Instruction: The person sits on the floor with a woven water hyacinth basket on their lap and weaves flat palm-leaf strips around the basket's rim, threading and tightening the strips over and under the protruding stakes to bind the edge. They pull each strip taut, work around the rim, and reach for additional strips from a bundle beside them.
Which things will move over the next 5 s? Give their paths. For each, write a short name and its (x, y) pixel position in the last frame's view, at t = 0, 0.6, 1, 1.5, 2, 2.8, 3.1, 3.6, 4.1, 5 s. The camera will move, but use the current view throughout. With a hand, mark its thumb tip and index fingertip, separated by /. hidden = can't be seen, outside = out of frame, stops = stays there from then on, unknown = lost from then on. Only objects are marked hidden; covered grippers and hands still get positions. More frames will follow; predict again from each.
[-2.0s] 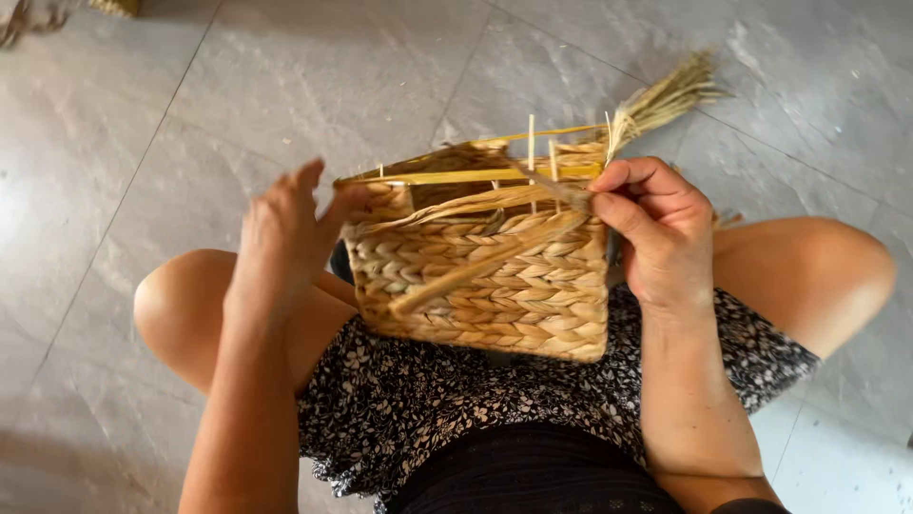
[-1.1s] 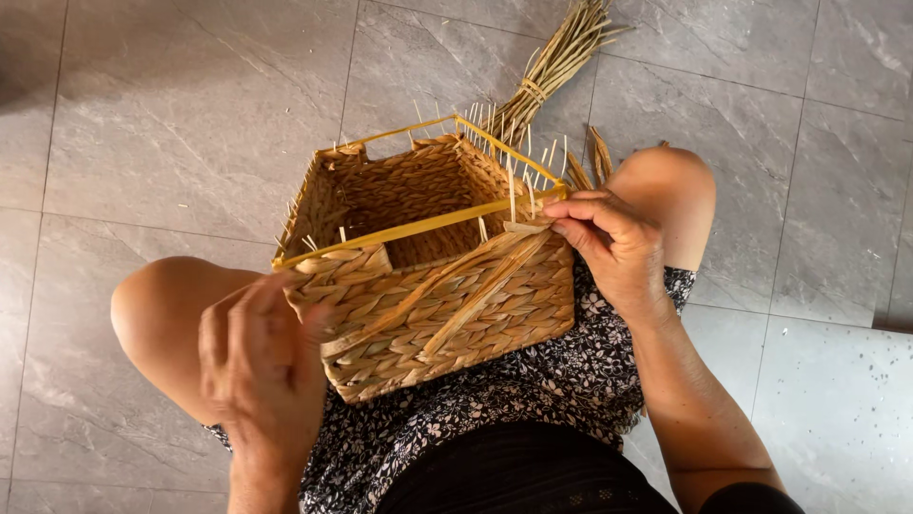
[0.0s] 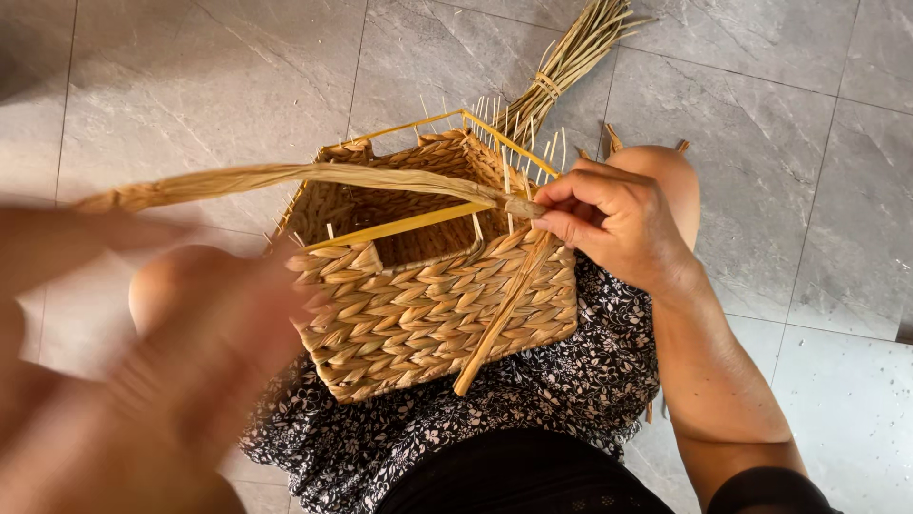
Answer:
woven water hyacinth basket: (435, 264) (416, 254) (421, 249) (420, 245) (423, 246) (415, 246) (417, 246) (420, 245) (419, 246) (426, 248)
long flat palm-leaf strip: (321, 173) (334, 199) (322, 269) (328, 275) (342, 271) (330, 281) (318, 294) (318, 294) (321, 292) (350, 119)
short flat palm-leaf strip: (502, 314) (508, 317) (517, 319) (516, 318) (541, 261) (586, 155) (452, 196) hidden hidden (496, 261)
left hand: (341, 238)/(329, 206) (532, 217)/(531, 202) (522, 259)/(503, 216) (514, 272)/(491, 237) (489, 263)/(500, 236) (531, 217)/(525, 199) (501, 243)/(506, 201) (495, 260)/(466, 236) (494, 246)/(470, 234) (476, 249)/(462, 238)
right hand: (541, 221)/(541, 203) (555, 212)/(560, 198) (540, 217)/(531, 204) (536, 206)/(548, 196) (556, 230)/(550, 206) (551, 206)/(548, 187) (532, 216)/(519, 200) (522, 212)/(529, 203) (509, 248)/(505, 213) (524, 235)/(506, 210)

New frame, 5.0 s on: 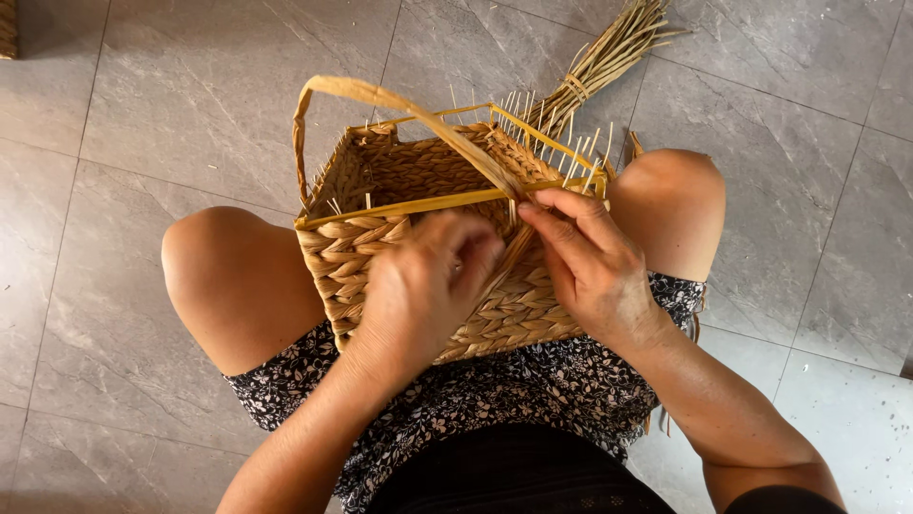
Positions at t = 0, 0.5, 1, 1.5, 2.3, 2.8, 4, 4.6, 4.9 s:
long flat palm-leaf strip: (385, 97) (424, 270) (457, 325) (416, 301) (447, 84) (394, 81) (460, 162) (507, 205) (507, 207)
left hand: (495, 240)/(481, 228) (528, 244)/(532, 215) (542, 260)/(558, 232) (539, 259)/(544, 221) (500, 231)/(501, 207) (495, 225)/(502, 179) (480, 222)/(481, 222) (480, 211)/(480, 216) (479, 215)/(477, 214)
right hand: (543, 231)/(528, 205) (577, 180)/(565, 175) (523, 192)/(503, 194) (522, 182)/(493, 186) (451, 94)/(443, 100) (404, 71)/(387, 77) (530, 216)/(530, 202) (524, 206)/(532, 189) (527, 208)/(534, 191)

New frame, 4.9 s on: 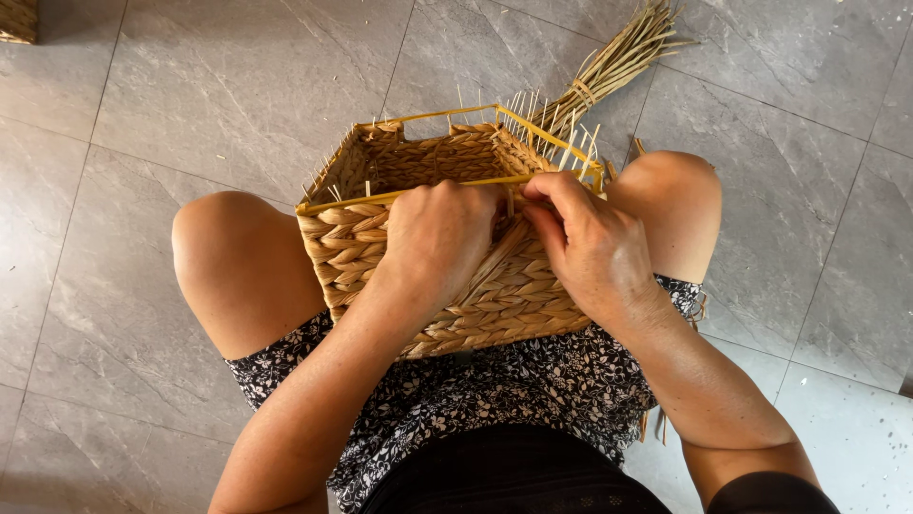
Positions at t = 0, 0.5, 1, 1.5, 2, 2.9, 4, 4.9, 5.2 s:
woven water hyacinth basket: (454, 236) (451, 233) (464, 246) (468, 246) (449, 234) (446, 229) (443, 227) (449, 229) (416, 225)
long flat palm-leaf strip: (509, 204) (505, 198) (527, 197) (713, 186) (699, 218) (462, 330) (541, 334) (686, 229) (663, 211)
left hand: (482, 213)/(480, 212) (492, 208)/(463, 207) (472, 205)/(471, 200) (431, 129)/(425, 109) (518, 232)/(510, 195) (465, 219)/(462, 205) (555, 257)/(552, 230) (475, 220)/(462, 203) (444, 238)/(425, 225)
right hand: (529, 207)/(537, 189) (518, 203)/(528, 189) (545, 204)/(540, 179) (653, 170)/(622, 182) (779, 225)/(724, 244) (524, 204)/(530, 201) (548, 243)/(542, 213) (642, 208)/(608, 211) (760, 223)/(715, 239)

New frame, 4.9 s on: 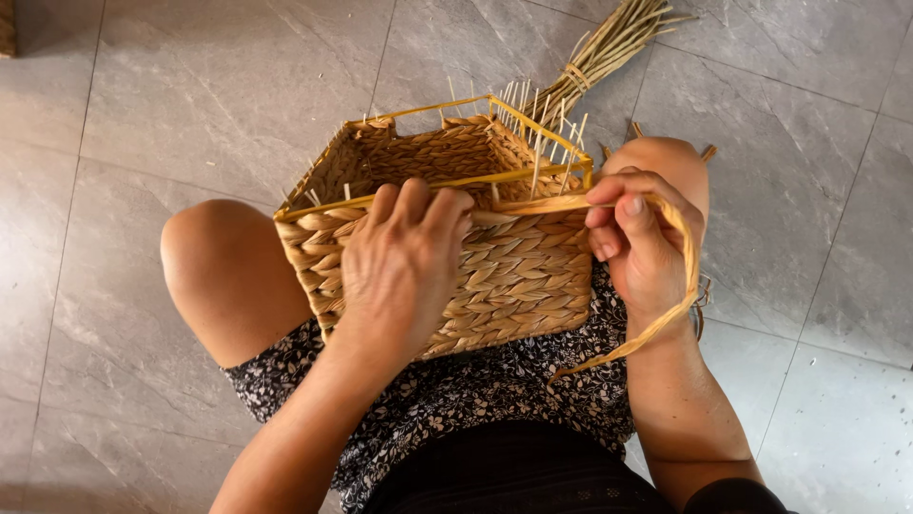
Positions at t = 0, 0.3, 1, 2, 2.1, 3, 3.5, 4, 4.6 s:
woven water hyacinth basket: (442, 231) (408, 229) (353, 234) (440, 225) (440, 225) (436, 242) (437, 229) stops
long flat palm-leaf strip: (682, 228) (658, 208) (607, 208) stops
short flat palm-leaf strip: (484, 261) (484, 261) (484, 261) (484, 261) (484, 261) (453, 261) (570, 266) (570, 267) (545, 280)
long tapered palm-leaf strip: hidden hidden (644, 267) (480, 340) (489, 384) (365, 379) (277, 374) (282, 372) (284, 374)
left hand: (469, 220)/(454, 203) (438, 240)/(418, 227) (308, 268)/(303, 249) (466, 339)/(483, 270) (417, 303)/(443, 271) unknown
right hand: (638, 201)/(605, 204) (763, 211)/(717, 227) (648, 233)/(660, 242) (556, 390)/(554, 373) (515, 390)/(512, 376) (478, 249)/(473, 225) (557, 264)/(569, 246) (552, 272)/(563, 256) (541, 274)/(545, 261)

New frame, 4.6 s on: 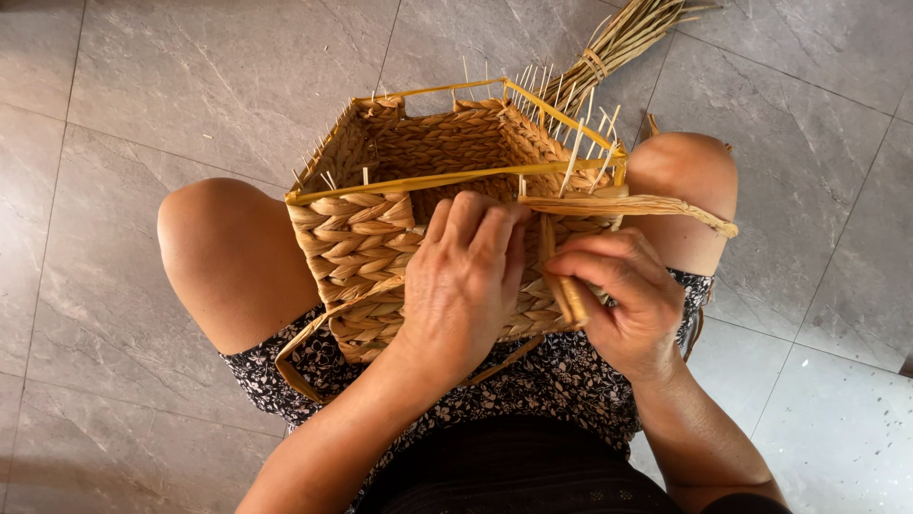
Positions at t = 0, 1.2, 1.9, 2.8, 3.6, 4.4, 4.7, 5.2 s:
long flat palm-leaf strip: (628, 206) (570, 222) (591, 308) stops
long tapered palm-leaf strip: (285, 364) (290, 357) (313, 336) (504, 150) (515, 136) (580, 44) (521, 120) (523, 151)
left hand: (519, 229)/(514, 212) (485, 205)/(479, 193) (505, 184)/(475, 180) (508, 202)/(507, 202) (537, 230)/(536, 217) (523, 203)/(513, 197) (523, 208)/(517, 193) (514, 211)/(510, 197)
right hand: (550, 270)/(556, 257) (577, 231)/(591, 222) (489, 168)/(461, 170) (556, 151)/(537, 144) (565, 106)/(562, 94) (623, 56)/(603, 48) (622, 72)/(610, 50) (555, 177)/(554, 166)

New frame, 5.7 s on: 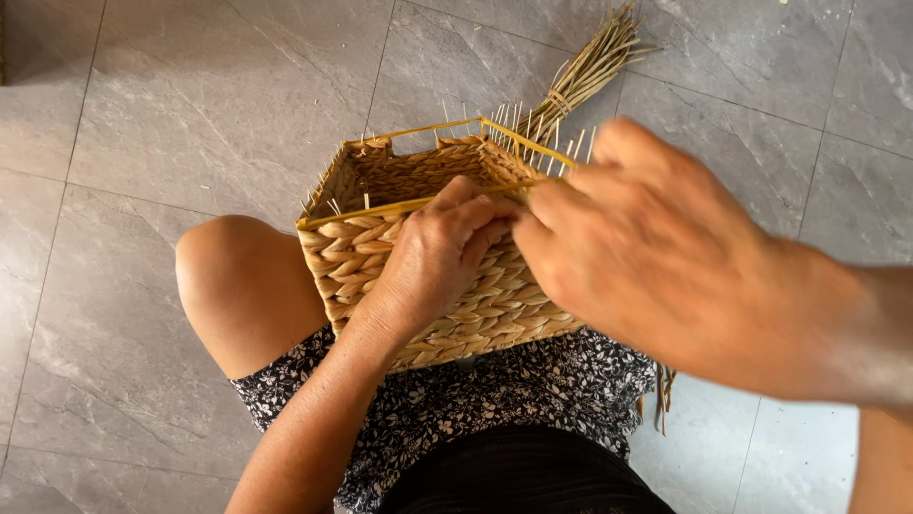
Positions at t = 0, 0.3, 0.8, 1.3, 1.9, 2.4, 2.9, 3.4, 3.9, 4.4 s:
long flat palm-leaf strip: (584, 305) (584, 305) (584, 305) (584, 305) (593, 219) (656, 158) (582, 213) (599, 206) (626, 205) (623, 209)
long tapered palm-leaf strip: (511, 203) (573, 247) (745, 296) (683, 224) (563, 213) (567, 222) (572, 232) (605, 231) (569, 241) (604, 191)
left hand: (506, 226)/(510, 212) (504, 230)/(521, 210) (508, 227)/(529, 199) (505, 210)/(529, 212) (525, 226)/(532, 222) (528, 222)/(524, 204) (516, 207)/(531, 199) (527, 198)/(534, 204) (543, 209)/(540, 203) (553, 216)/(535, 204)
right hand: (575, 216)/(594, 226) (599, 309)/(639, 278) (772, 344)/(775, 321) (672, 310)/(679, 275) (617, 224)/(618, 213) (564, 220)/(563, 189) (588, 230)/(595, 188) (612, 213)/(620, 203) (589, 291)/(602, 276) (629, 180)/(639, 174)

